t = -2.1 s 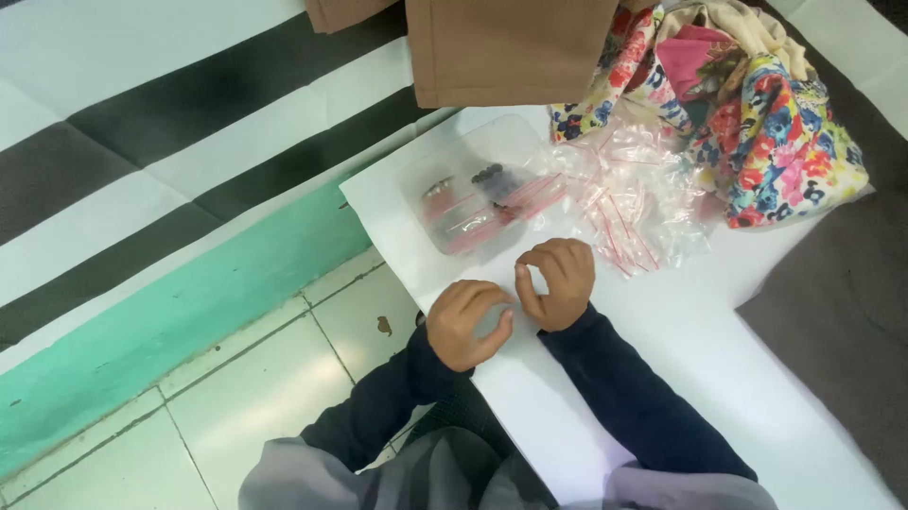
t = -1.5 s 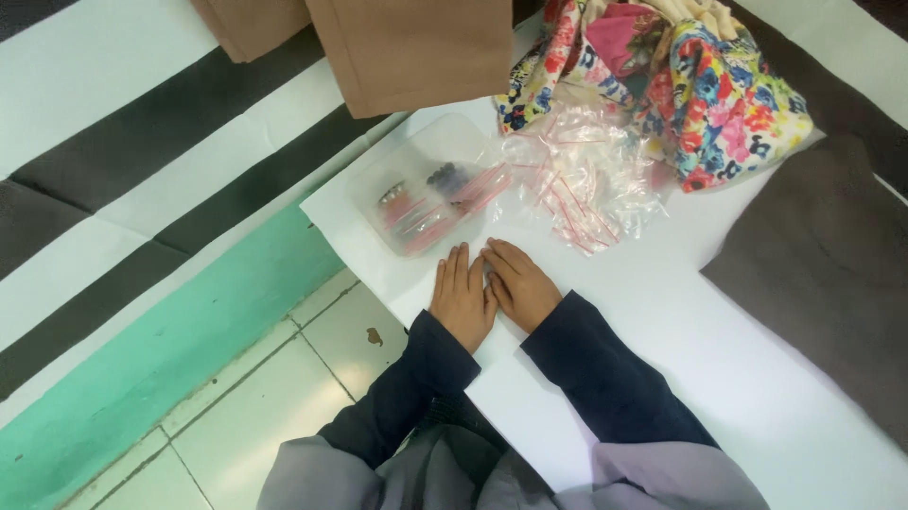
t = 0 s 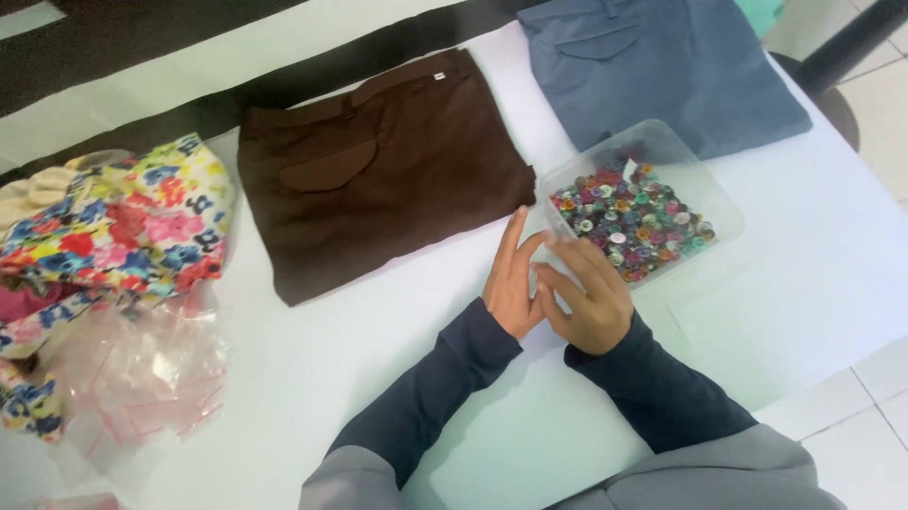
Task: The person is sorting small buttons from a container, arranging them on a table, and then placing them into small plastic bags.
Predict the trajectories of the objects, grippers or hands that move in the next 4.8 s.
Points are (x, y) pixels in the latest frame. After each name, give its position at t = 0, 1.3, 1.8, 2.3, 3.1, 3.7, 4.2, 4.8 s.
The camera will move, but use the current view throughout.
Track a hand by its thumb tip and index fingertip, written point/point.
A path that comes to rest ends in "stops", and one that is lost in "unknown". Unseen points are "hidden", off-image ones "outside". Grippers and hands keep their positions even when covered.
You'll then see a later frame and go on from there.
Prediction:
small teal button: hidden hidden hidden hidden hidden (628, 184) (522, 275) (472, 255)
left hand: (544, 271)/(545, 232) (605, 218)/(600, 191) (602, 199)/(603, 193) (611, 224)/(610, 195) (614, 209)/(606, 195) (622, 183)/(630, 180) (518, 269)/(522, 265) (462, 255)/(465, 256)
right hand: (538, 278)/(533, 264) (633, 213)/(633, 192) (646, 182)/(637, 165) (638, 201)/(637, 177) (630, 198)/(626, 191) (628, 190)/(630, 183) (527, 282)/(525, 273) (474, 259)/(471, 251)

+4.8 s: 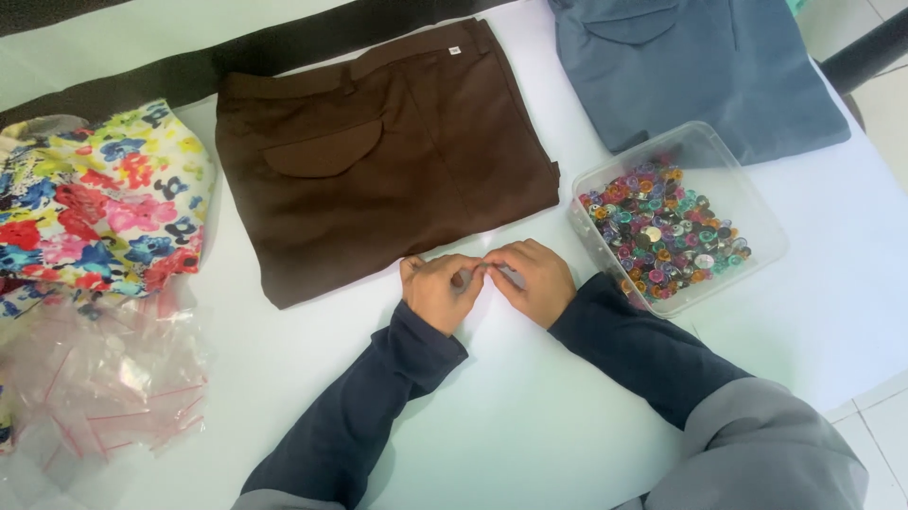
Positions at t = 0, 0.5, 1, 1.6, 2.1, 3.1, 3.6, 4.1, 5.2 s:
small teal button: hidden hidden hidden hidden hidden hidden (596, 241) hidden (460, 279)
left hand: (477, 267)/(481, 268) (483, 280)/(481, 276) (476, 279)/(481, 268) (633, 241)/(638, 212) (609, 214)/(607, 224) (629, 227)/(638, 195) (588, 242)/(601, 236) (460, 295)/(465, 294) (460, 287)/(463, 275)
right hand: (488, 270)/(486, 262) (489, 282)/(488, 272) (507, 280)/(500, 262) (671, 208)/(712, 146) (639, 217)/(634, 193) (641, 203)/(649, 197) (597, 248)/(607, 232) (490, 288)/(485, 270) (485, 282)/(485, 268)

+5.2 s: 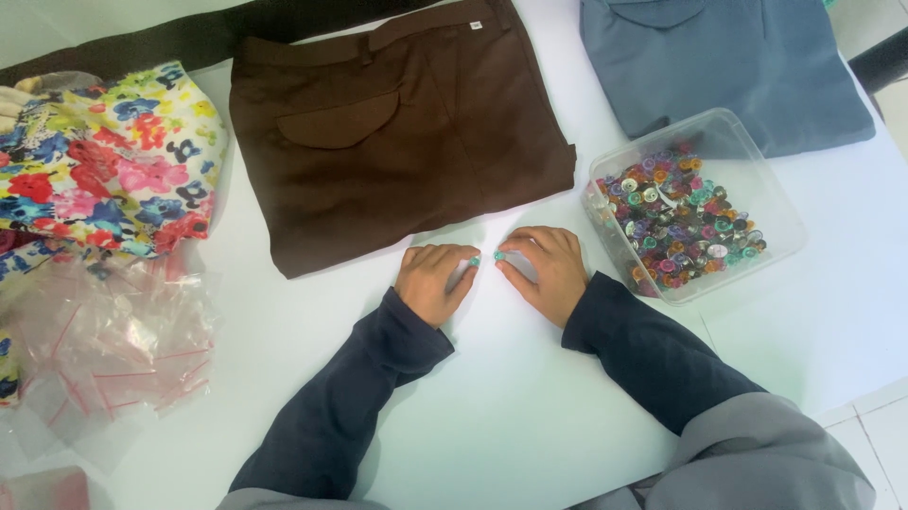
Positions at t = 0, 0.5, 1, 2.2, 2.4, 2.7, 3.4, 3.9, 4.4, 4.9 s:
small teal button: hidden hidden hidden hidden hidden hidden (644, 200) (535, 240) (449, 271) (451, 270)
left hand: (473, 269)/(477, 256) (475, 267)/(474, 248) (584, 250)/(597, 231) (641, 196)/(649, 183) (643, 207)/(643, 207) (644, 209)/(645, 205) (640, 211)/(659, 193) (474, 279)/(479, 271) (449, 277)/(456, 267) (451, 276)/(457, 266)
right hand: (499, 265)/(499, 251) (501, 272)/(503, 248) (618, 234)/(615, 228) (686, 203)/(684, 197) (663, 226)/(674, 209) (672, 218)/(676, 199) (649, 203)/(667, 175) (509, 276)/(507, 262) (490, 267)/(488, 246) (497, 262)/(496, 247)

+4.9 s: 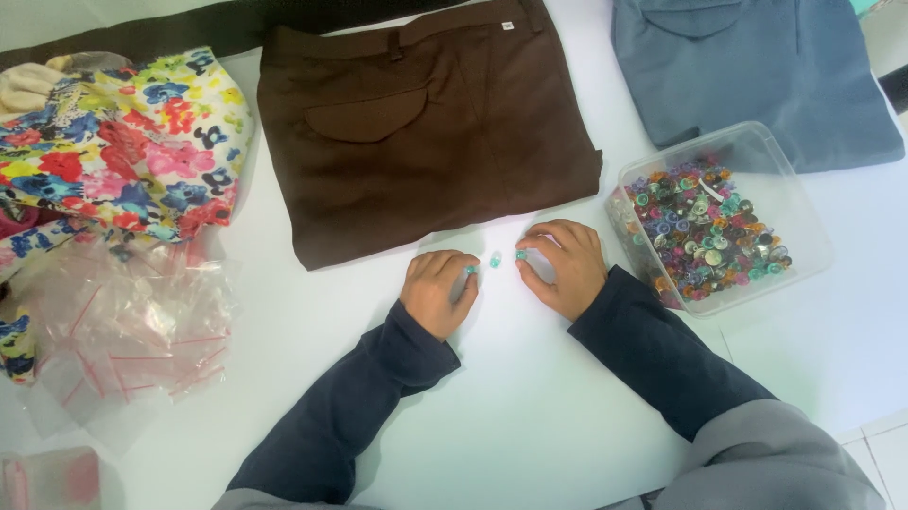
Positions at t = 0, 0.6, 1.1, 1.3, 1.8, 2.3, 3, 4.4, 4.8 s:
left hand: (471, 275)/(477, 266) (472, 277)/(474, 261) (475, 277)/(472, 259) (475, 277)/(472, 258) (578, 308)/(589, 288) (683, 243)/(683, 224) (700, 225)/(720, 183) (735, 215)/(725, 195) (725, 221)/(718, 203)
right hand: (517, 263)/(517, 249) (487, 270)/(492, 253) (488, 274)/(492, 254) (497, 273)/(498, 248) (615, 285)/(619, 274) (695, 264)/(704, 222) (730, 207)/(729, 193) (734, 213)/(736, 190) (725, 216)/(727, 199)

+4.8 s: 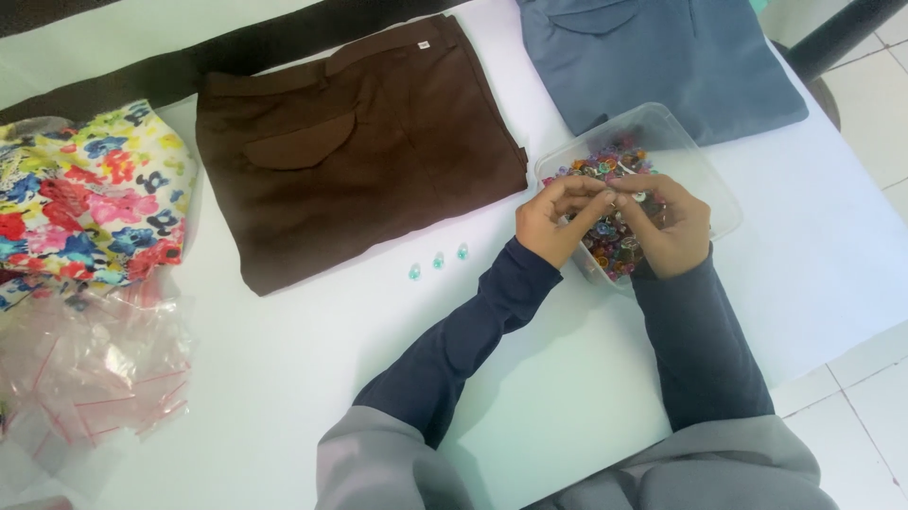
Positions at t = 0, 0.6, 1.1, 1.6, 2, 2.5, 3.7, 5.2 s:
small teal button: (611, 187) (449, 291) (396, 289) (388, 283) stops
left hand: (610, 199)/(603, 183) (445, 297)/(442, 295) (388, 292)/(388, 286) (382, 290)/(383, 278) (385, 293)/(384, 279) (393, 288)/(383, 267) (596, 198)/(600, 181) (413, 303)/(415, 297)
right hand: (615, 194)/(614, 179) (452, 293)/(447, 283) (454, 261)/(451, 242) (459, 258)/(456, 247) (456, 259)/(455, 240) (472, 287)/(466, 266) (621, 192)/(618, 163) (418, 297)/(417, 272)

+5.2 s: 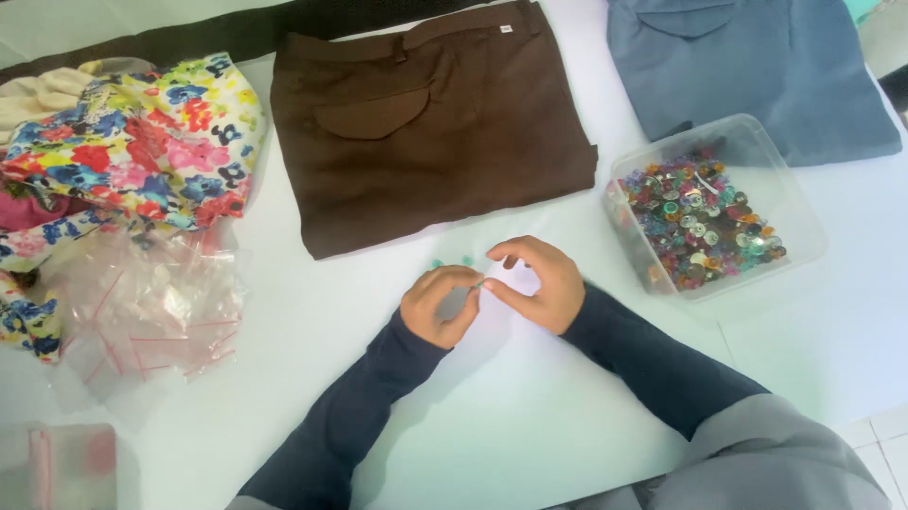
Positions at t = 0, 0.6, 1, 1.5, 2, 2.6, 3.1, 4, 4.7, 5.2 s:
small teal button: (481, 283) (409, 272) (411, 263) (406, 269) hidden hidden (401, 276) stops
left hand: (477, 288)/(482, 282) (409, 279)/(409, 268) (413, 279)/(403, 255) (414, 272)/(411, 260) (438, 265)/(434, 255) (430, 269)/(427, 247) (402, 282)/(406, 268) (412, 290)/(402, 263) (686, 248)/(682, 224) (662, 242)/(654, 231)
right hand: (486, 282)/(489, 257) (493, 246)/(496, 225) (487, 259)/(491, 241) (489, 256)/(493, 242) (458, 261)/(463, 250) (487, 255)/(485, 232) (489, 253)/(489, 239) (529, 272)/(539, 230) (710, 210)/(735, 174) (689, 236)/(695, 193)

